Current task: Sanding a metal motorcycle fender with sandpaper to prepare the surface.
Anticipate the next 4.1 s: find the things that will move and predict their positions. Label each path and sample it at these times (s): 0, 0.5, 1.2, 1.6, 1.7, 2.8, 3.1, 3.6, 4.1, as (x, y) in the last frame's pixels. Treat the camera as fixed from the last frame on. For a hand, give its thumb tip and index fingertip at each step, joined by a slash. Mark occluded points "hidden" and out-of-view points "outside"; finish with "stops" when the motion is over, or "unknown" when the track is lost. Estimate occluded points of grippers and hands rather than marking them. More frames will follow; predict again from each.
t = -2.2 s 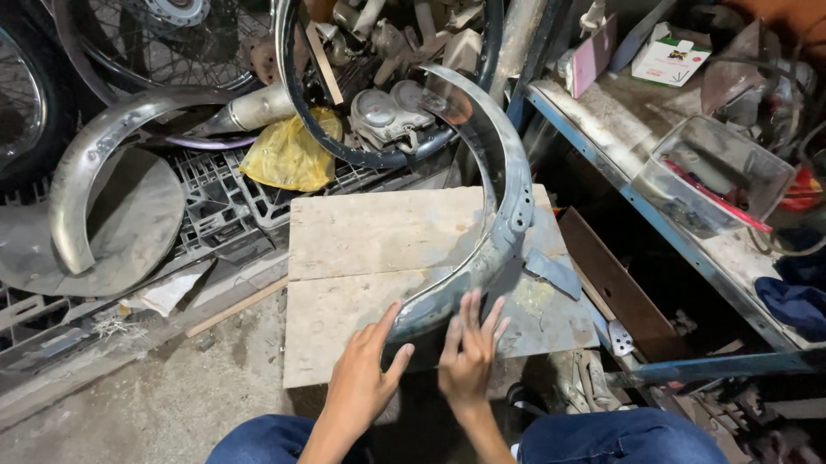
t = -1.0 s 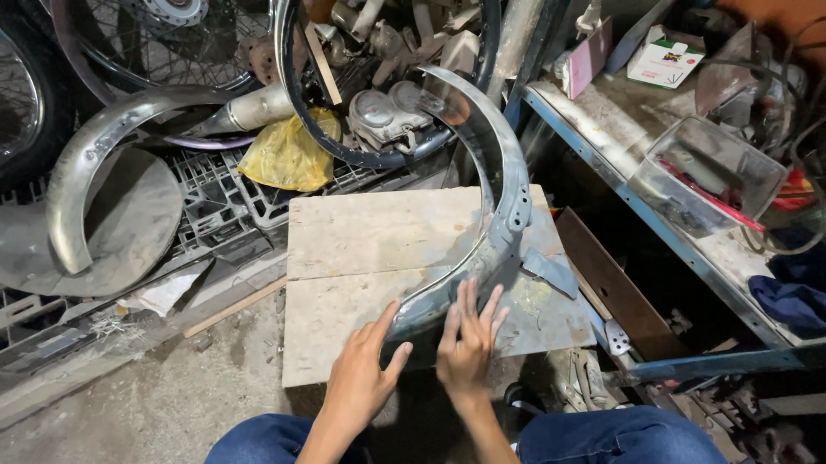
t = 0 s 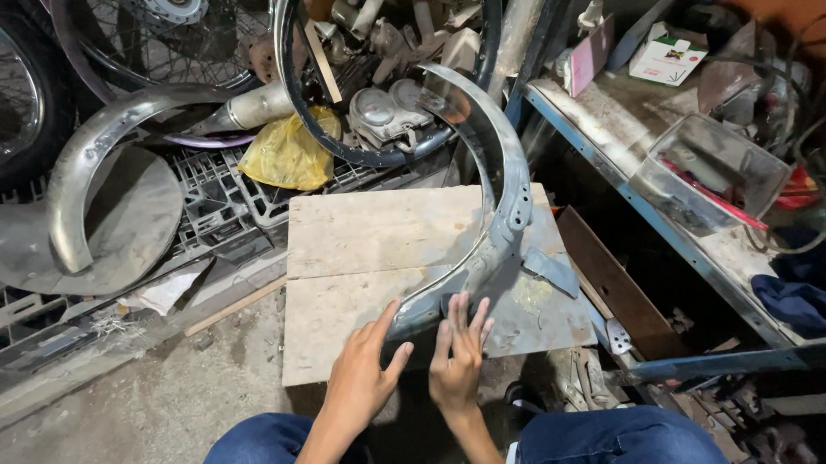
small folded grey sandpaper piece: (450, 305) (449, 296) (451, 307) (462, 271) (453, 297) (462, 279) (456, 298) (451, 308) (453, 298)
right hand: (442, 328)/(451, 298) (441, 316)/(451, 288) (446, 330)/(452, 301) (458, 293)/(464, 265) (448, 318)/(454, 289) (458, 299)/(464, 273) (452, 316)/(458, 288) (449, 331)/(453, 302) (451, 319)/(457, 289)

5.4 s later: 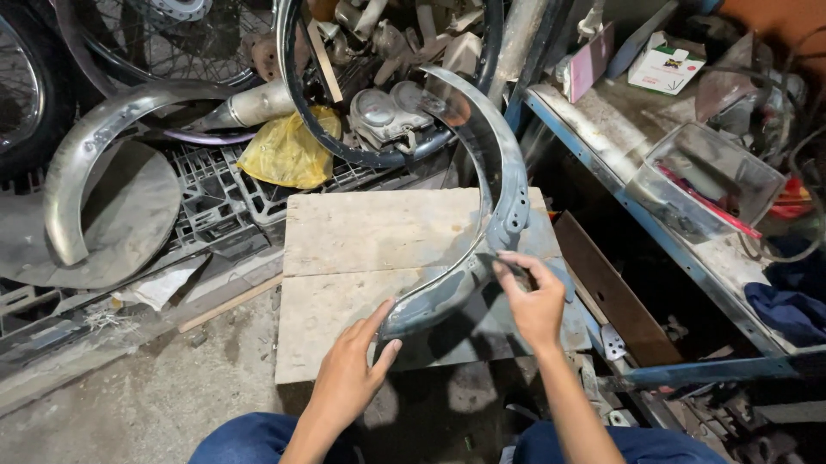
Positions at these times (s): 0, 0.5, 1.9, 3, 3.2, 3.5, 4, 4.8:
small folded grey sandpaper piece: (511, 271) (466, 295) (455, 293) (460, 286) (433, 312) (465, 280) (461, 285) (447, 297)
left hand: (397, 346)/(391, 300) (397, 343)/(391, 300) (381, 348)/(391, 310) stops
right hand: (496, 270)/(501, 257) (472, 299)/(459, 283) (453, 299)/(448, 283) (453, 293)/(452, 278) (428, 320)/(425, 301) (464, 288)/(463, 271) (458, 290)/(456, 277) (446, 305)/(441, 288)

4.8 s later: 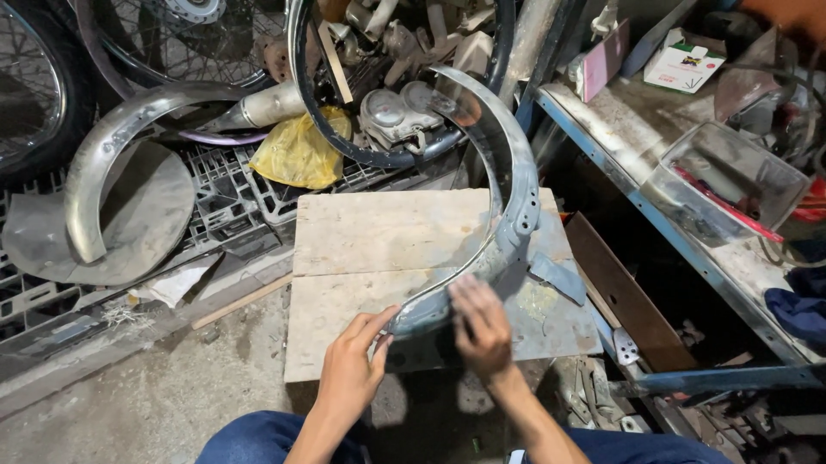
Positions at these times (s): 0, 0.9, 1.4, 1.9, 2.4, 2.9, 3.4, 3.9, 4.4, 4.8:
small folded grey sandpaper piece: (457, 296) (455, 296) (440, 313) (442, 313) (460, 296) (473, 284) (478, 276) (464, 290) (449, 305) (454, 303)
right hand: (456, 305)/(451, 288) (457, 304)/(447, 290) (435, 318)/(431, 305) (439, 316)/(435, 304) (457, 303)/(453, 287) (466, 293)/(467, 280) (476, 288)/(476, 273) (461, 295)/(459, 282) (450, 308)/(441, 297) (452, 310)/(445, 295)

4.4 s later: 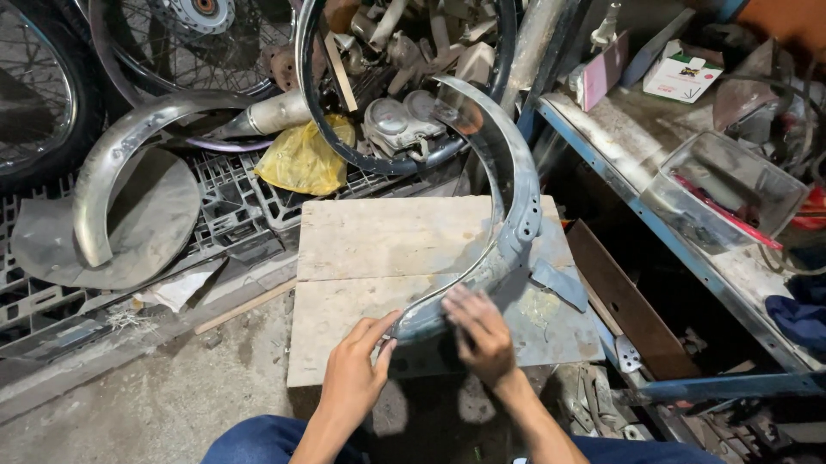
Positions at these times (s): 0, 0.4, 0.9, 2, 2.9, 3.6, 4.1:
curved grey metal motorcycle fender: (516, 240) (519, 241) (517, 240) (518, 240) (532, 233) (519, 235) (526, 237)
small folded grey sandpaper piece: (452, 309) (456, 307) (479, 285) (481, 282) (559, 291) (576, 312) (576, 312)
left hand: (391, 347)/(400, 314) (393, 347)/(401, 313) (392, 348)/(402, 313) (392, 347)/(402, 313) (436, 318)/(434, 282) (445, 309)/(440, 277) (444, 304)/(435, 273)
right hand: (452, 314)/(443, 302) (454, 315)/(447, 300) (478, 293)/(475, 279) (481, 293)/(479, 278) (554, 282)/(551, 274) (713, 220)/(709, 216) (780, 221)/(765, 214)

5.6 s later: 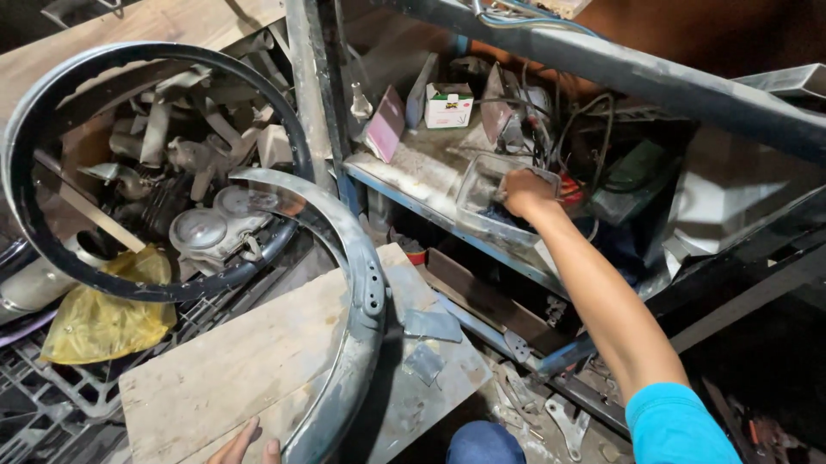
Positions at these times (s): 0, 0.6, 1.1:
curved grey metal motorcycle fender: (365, 303) (357, 294) (376, 258)
red toothbrush: hidden (493, 182) (493, 152)
left hand: (269, 441)/(251, 422) (270, 431)/(247, 414) (285, 389)/(273, 368)
right hand: (520, 202)/(520, 201) (519, 192)/(514, 191) (540, 169)/(540, 153)

